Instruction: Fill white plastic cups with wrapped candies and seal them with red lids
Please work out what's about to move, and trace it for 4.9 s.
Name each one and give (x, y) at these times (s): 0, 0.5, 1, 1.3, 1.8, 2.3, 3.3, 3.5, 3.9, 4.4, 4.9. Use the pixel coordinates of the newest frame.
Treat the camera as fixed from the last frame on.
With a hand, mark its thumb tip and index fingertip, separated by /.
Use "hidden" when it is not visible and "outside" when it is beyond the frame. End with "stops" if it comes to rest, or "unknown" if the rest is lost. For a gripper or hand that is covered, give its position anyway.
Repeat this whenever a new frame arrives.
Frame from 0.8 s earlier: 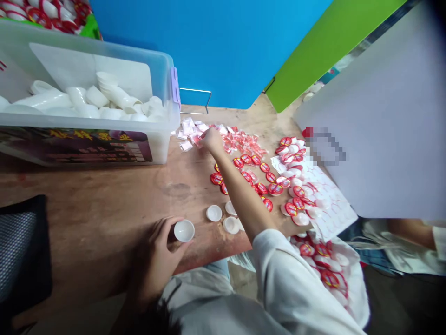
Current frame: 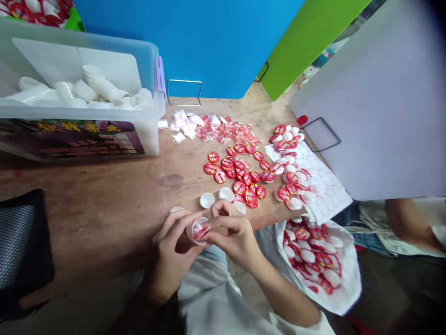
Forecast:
white plastic cup: (200, 231) (204, 240) (187, 242) (187, 243) (203, 248) (208, 246) (222, 257) (220, 258) (225, 259) (222, 253) (217, 248)
red printed lid: hidden hidden hidden (247, 185) (207, 245) (211, 242) (224, 252) (222, 253) (227, 253) (225, 246) (217, 241)
wrapped candies: (201, 231) (205, 238) (190, 242) (189, 243) hidden hidden hidden hidden hidden hidden hidden
left hand: (202, 237)/(202, 217) (211, 240)/(208, 225) (194, 233)/(184, 221) (193, 234)/(183, 223) (208, 244)/(202, 225) (202, 245)/(208, 223) (222, 256)/(209, 230) (222, 262)/(207, 232) (224, 264)/(211, 232) (222, 258)/(210, 228) (220, 245)/(214, 222)
right hand: (200, 234)/(198, 230) (213, 240)/(205, 244) (248, 192)/(245, 183) (243, 192)/(240, 182) (211, 261)/(196, 241) (210, 260)/(208, 233) (232, 261)/(216, 241) (228, 277)/(214, 251) (220, 279)/(221, 249) (212, 273)/(222, 243) (206, 256)/(212, 241)

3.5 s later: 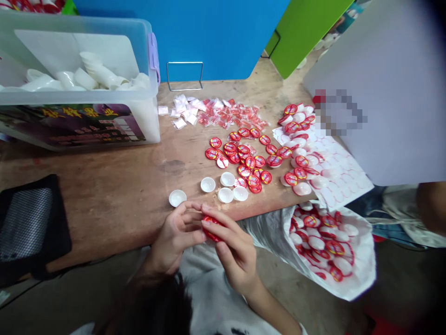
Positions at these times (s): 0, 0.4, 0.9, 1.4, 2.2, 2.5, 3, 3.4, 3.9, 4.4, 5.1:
white plastic cup: (211, 232) (215, 233) (214, 228) (210, 224) (212, 227) (215, 224) (286, 190) (306, 163) (296, 162) hidden hidden
white plastic cup: (177, 197) (177, 197) (177, 197) (177, 197) (177, 197) (177, 197) (177, 197) (177, 197) (177, 197) (177, 198) (153, 195)
red printed lid: (213, 227) (217, 227) (217, 222) (210, 217) (213, 216) (216, 215) (288, 184) (305, 167) (292, 161) hidden hidden
left hand: (212, 235)/(201, 210) (214, 237)/(204, 209) (213, 231)/(204, 206) (211, 220)/(209, 201) (207, 213)/(221, 220) (205, 211)/(213, 216) (204, 215)/(209, 215) (187, 205)/(188, 206) (183, 200)/(184, 200) (181, 203)/(179, 190) (154, 195)/(156, 185)
right hand: (217, 248)/(204, 224) (211, 251)/(209, 221) (204, 246)/(212, 217) (199, 231)/(203, 216) (198, 243)/(210, 216) (206, 237)/(213, 220) (277, 192)/(288, 182) (297, 165)/(299, 163) (285, 162)/(298, 150) (280, 133)/(282, 121) (205, 119)/(202, 118)

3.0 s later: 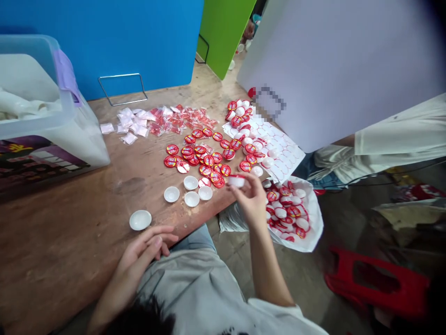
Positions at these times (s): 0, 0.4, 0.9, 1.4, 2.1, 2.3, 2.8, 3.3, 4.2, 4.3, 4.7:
white plastic cup: (237, 182) (251, 152) (245, 153) hidden hidden hidden hidden hidden hidden hidden hidden
white plastic cup: (140, 220) (140, 220) (140, 220) (140, 222) (105, 231) (103, 230) (107, 235) (124, 234) (145, 211) (143, 211) (170, 224)
red printed lid: (237, 177) (251, 156) (242, 153) hidden hidden hidden hidden hidden hidden hidden hidden
wrapped candies: hidden hidden hidden hidden (151, 127) (149, 126) (147, 132) (124, 200) (190, 219) (189, 219) (194, 212)
left hand: (164, 234)/(172, 230) (143, 230)/(149, 229) (138, 226)/(143, 224) (145, 226)/(140, 213) (103, 232)/(108, 218) (98, 229)/(109, 215) (97, 219)/(120, 217) (114, 219)/(135, 219) (158, 215)/(142, 200) (154, 217)/(136, 202) (171, 231)/(170, 214)
right hand: (230, 186)/(237, 175) (245, 156)/(247, 154) (236, 155)/(244, 143) (224, 132)/(224, 121) (156, 132)/(153, 131) (150, 131)/(148, 127) (149, 136)/(147, 132) (125, 203)/(123, 198) (193, 222)/(192, 218) (192, 223)/(191, 218) (197, 218)/(197, 212)

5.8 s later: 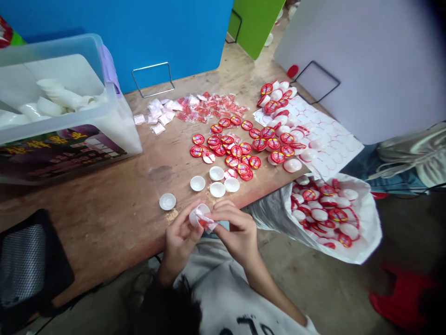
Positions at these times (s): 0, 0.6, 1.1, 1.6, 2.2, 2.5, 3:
white plastic cup: (199, 217) (189, 226) (173, 225) (183, 221) (190, 224) (195, 224) (206, 229)
red printed lid: hidden hidden (237, 152) (187, 219) (192, 222) (198, 219) (206, 220)
wrapped candies: (205, 219) (189, 225) (174, 226) hidden hidden hidden hidden
left hand: (202, 225)/(200, 203) (191, 221)/(197, 209) (180, 214)/(181, 208) (184, 210)/(185, 198) (179, 215)/(192, 200) (193, 225)/(191, 202) (205, 231)/(197, 201)
right hand: (209, 221)/(206, 220) (198, 243)/(186, 239) (231, 155)/(230, 146) (189, 233)/(175, 209) (193, 234)/(188, 212) (195, 234)/(192, 212) (205, 243)/(199, 219)

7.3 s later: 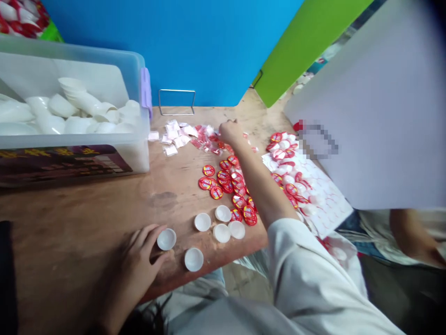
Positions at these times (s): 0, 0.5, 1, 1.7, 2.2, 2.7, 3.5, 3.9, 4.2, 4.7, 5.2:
white plastic cup: (167, 239) (157, 242) (166, 243) (172, 256) (157, 258) (160, 254) (163, 262) (179, 270) (184, 283) (187, 286) (194, 289)
red printed lid: hidden hidden hidden hidden hidden hidden (255, 180) (182, 277) (185, 283) (186, 280) (195, 281)
wrapped candies: hidden (211, 120) (178, 253) (171, 257) (157, 259) (161, 254) (163, 265) hidden hidden hidden hidden
left hand: (164, 247)/(167, 230) (162, 252)/(153, 237) (176, 258)/(167, 235) (165, 262)/(169, 240) (159, 257)/(158, 242) (161, 249)/(165, 238) (163, 260)/(165, 244) (176, 271)/(181, 249) (172, 274)/(185, 250) (178, 283)/(180, 254) (184, 280)/(186, 266)
right hand: (220, 135)/(220, 134) (218, 123)/(218, 125) (187, 261)/(181, 258) (239, 230)/(239, 213) (250, 178)/(250, 173) unknown

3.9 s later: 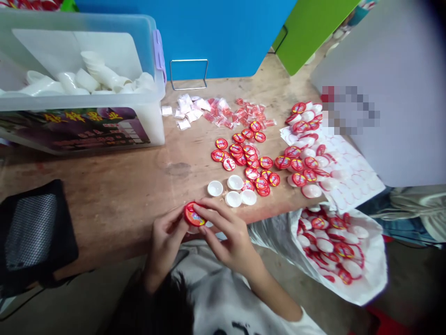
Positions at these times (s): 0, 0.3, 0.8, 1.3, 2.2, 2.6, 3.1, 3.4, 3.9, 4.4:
white plastic cup: (193, 219) (197, 225) (200, 227) (206, 228) (209, 229) (213, 229) (212, 226) (217, 223) (226, 223) (345, 155)
red printed lid: (195, 214) (198, 221) (199, 219) (206, 218) (207, 219) (210, 219) (209, 217) (217, 216) (226, 215) (348, 149)
left hand: (191, 214)/(194, 202) (187, 214)/(197, 203) (192, 220)/(193, 204) (197, 216)/(199, 211) (206, 215)/(213, 218) (212, 224)/(205, 233) (205, 217)/(209, 225) (210, 218)/(213, 226) (219, 212)/(227, 221) (189, 201)/(182, 191)
right hand: (201, 229)/(190, 209) (199, 242)/(200, 212) (193, 240)/(194, 213) (197, 245)/(200, 216) (195, 230)/(198, 224) (197, 229)/(201, 229) (202, 224)/(200, 225) (208, 217)/(204, 224) (219, 222)/(215, 221) (332, 155)/(347, 150)

